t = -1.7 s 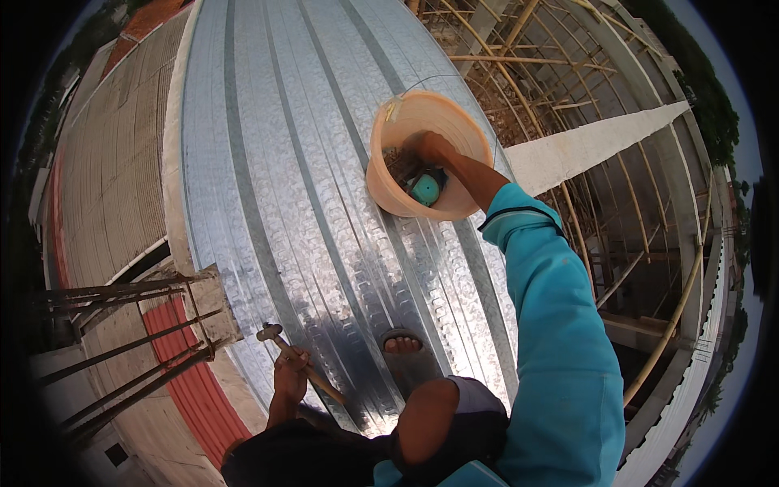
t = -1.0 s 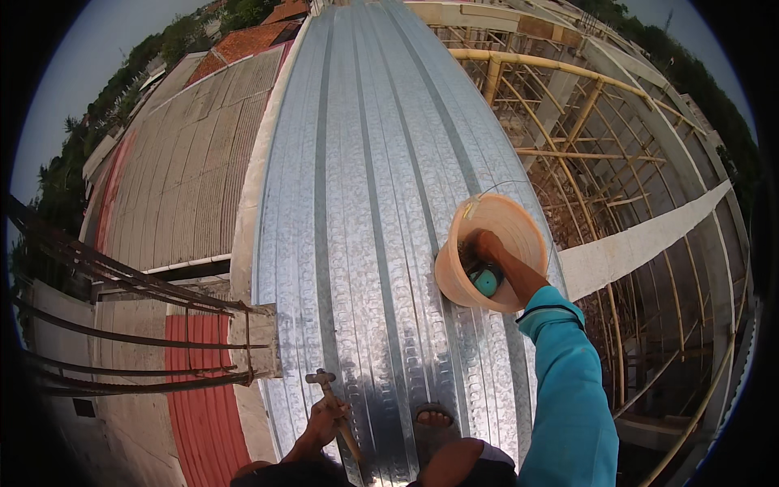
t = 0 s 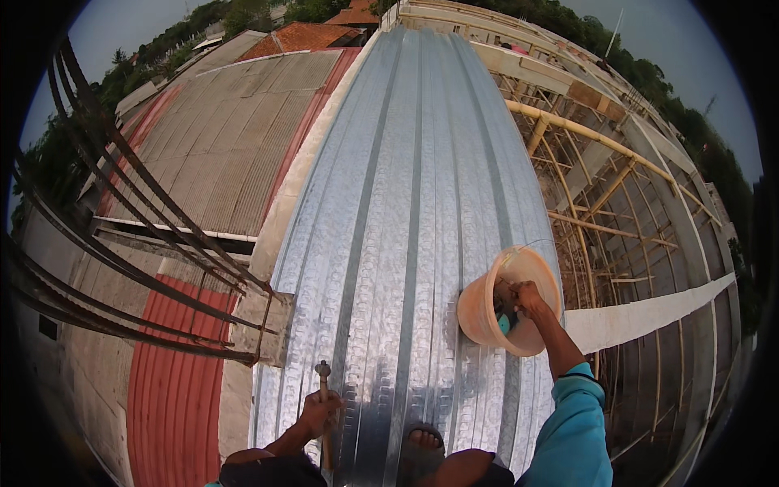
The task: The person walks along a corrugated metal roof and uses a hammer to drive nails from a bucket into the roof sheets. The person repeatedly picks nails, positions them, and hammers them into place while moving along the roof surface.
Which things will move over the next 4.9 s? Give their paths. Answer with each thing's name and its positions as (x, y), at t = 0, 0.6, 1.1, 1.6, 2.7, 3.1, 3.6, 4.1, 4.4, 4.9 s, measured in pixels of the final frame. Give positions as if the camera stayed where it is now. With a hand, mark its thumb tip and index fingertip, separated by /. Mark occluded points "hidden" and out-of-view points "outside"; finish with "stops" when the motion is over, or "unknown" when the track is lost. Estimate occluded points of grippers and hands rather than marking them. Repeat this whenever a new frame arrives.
wooden-handled hammer: (325, 408) (450, 312) (470, 344) (432, 333) (715, 247) outside outside outside outside outside
small bunch of nails: (512, 291) (524, 292) (491, 319) (452, 326) hidden hidden hidden hidden hidden hidden
left hand: (338, 404)/(338, 397) (467, 288)/(481, 271) (479, 309)/(497, 294) (443, 300)/(460, 285) (68, 333)/(63, 351) unknown
right hand: (507, 292)/(507, 290) (527, 292)/(526, 305) (495, 320)/(489, 319) (452, 348)/(450, 344) (721, 282)/(725, 301) outside/(670, 22) outside outside outside outside

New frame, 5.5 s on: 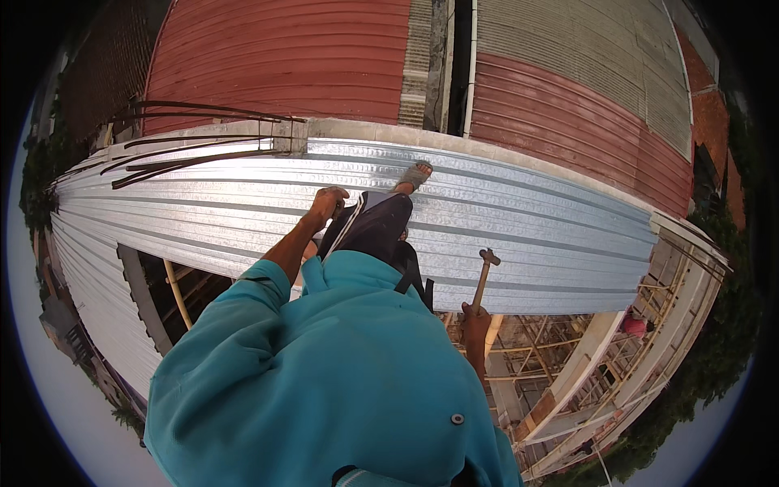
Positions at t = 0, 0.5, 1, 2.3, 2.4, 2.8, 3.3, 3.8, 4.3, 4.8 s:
wooden-handled hammer: (480, 290) (497, 255) (528, 216) (462, 302) (465, 295) (471, 262) (466, 231) (485, 99) (474, 131) (479, 113)
left hand: (341, 195)/(347, 197) (215, 160)/(206, 165) (177, 132)/(188, 146) (316, 230)/(311, 235) (315, 227)/(310, 232) (289, 171)/(286, 176) (166, 118)/(173, 125) (164, 147)/(175, 152) (158, 149)/(169, 156) (157, 150)/(167, 156)
right hand: (464, 305)/(465, 313) (488, 276)/(494, 283) (502, 229)/(508, 235) (449, 317)/(457, 321) (452, 310)/(460, 314) (456, 277)/(462, 282) (462, 253)/(470, 260) (491, 126)/(501, 124) (473, 143)/(480, 135) (473, 122)/(478, 108)

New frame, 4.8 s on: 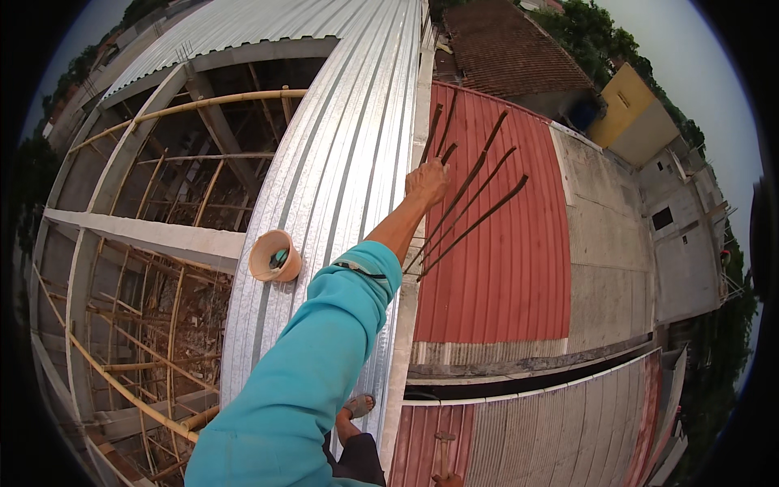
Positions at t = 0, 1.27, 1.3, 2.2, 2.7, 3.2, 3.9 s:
wooden-handled hammer: (444, 460) (377, 341) (374, 341) (357, 357) (355, 359) (368, 358) (402, 351)
left hand: (449, 166)/(435, 172) (313, 302)/(312, 305) (310, 305)/(308, 306) (308, 345)/(302, 335) (308, 344)/(300, 334) (324, 334)/(321, 335) (394, 339)/(385, 336)
right hand: (436, 459)/(447, 457) (371, 357)/(378, 356) (368, 356)/(376, 354) (352, 371)/(367, 371) (352, 369)/(364, 371) (367, 369)/(374, 370) (385, 358)/(396, 365)

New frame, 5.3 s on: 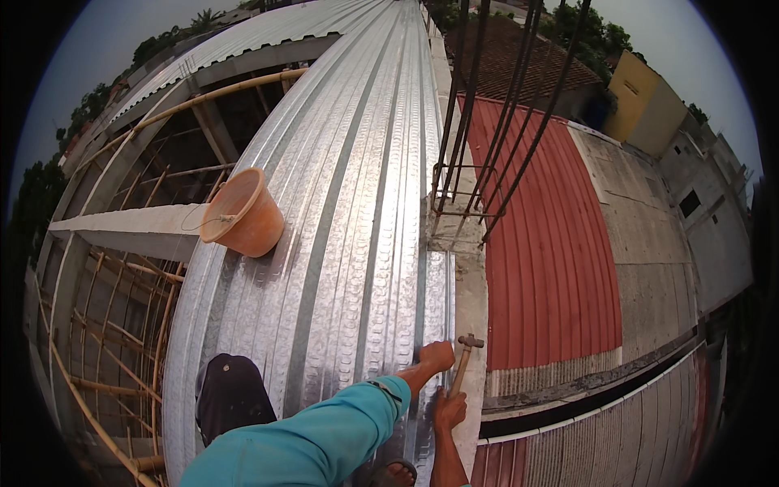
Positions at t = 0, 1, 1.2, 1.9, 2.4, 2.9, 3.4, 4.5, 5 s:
wooden-handled hammer: (460, 373) (471, 434) (370, 474) hidden outside outside outside (76, 366) (34, 309)
left hand: (455, 355)/(444, 354) (173, 485)/outside outside unknown
right hand: (440, 390)/(455, 397) (457, 477)/(487, 472) outside unknown

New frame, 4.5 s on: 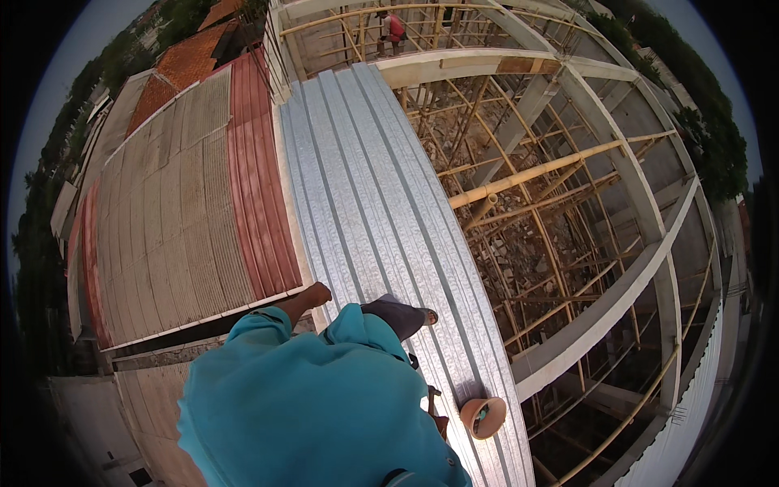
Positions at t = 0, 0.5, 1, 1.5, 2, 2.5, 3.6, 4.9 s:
wooden-handled hammer: (432, 407) (445, 413) (448, 387) (472, 374) (499, 364) (527, 319) (498, 337) (443, 397)
left hand: (323, 300)/(328, 300) (408, 272)/(412, 275) (352, 281)/(350, 282) (405, 265)/(407, 268) (390, 269)/(388, 271) (381, 273)/(380, 275) (380, 271)/(380, 273) (441, 243)/(439, 249)
right hand: (430, 415)/(429, 420) (440, 418)/(438, 423) (438, 393)/(436, 404) (463, 380)/(463, 390) (490, 377)/(493, 387) (520, 334)/(527, 339) (493, 347)/(496, 354) (432, 396)/(428, 403)

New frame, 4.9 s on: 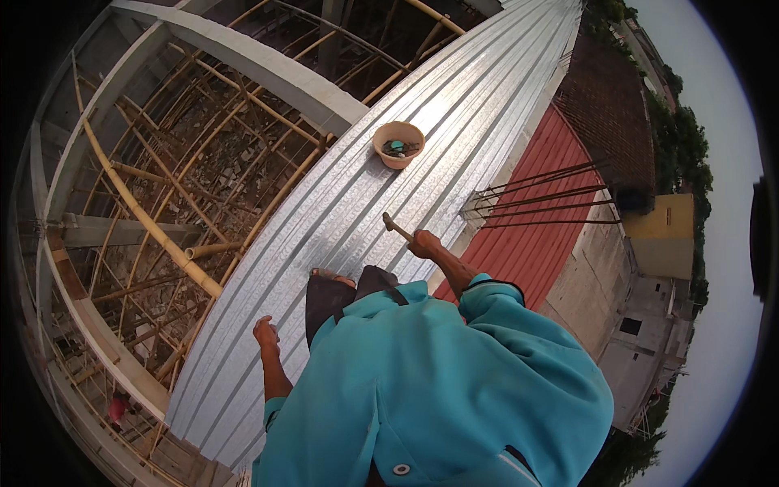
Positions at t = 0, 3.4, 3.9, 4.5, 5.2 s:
wooden-handled hammer: (404, 234) (463, 287) (461, 277) (473, 235) (497, 199)
right hand: (408, 248)/(416, 244) (464, 299)/(463, 300) (459, 284)/(460, 287) (471, 249)/(469, 253) (497, 206)/(500, 213)

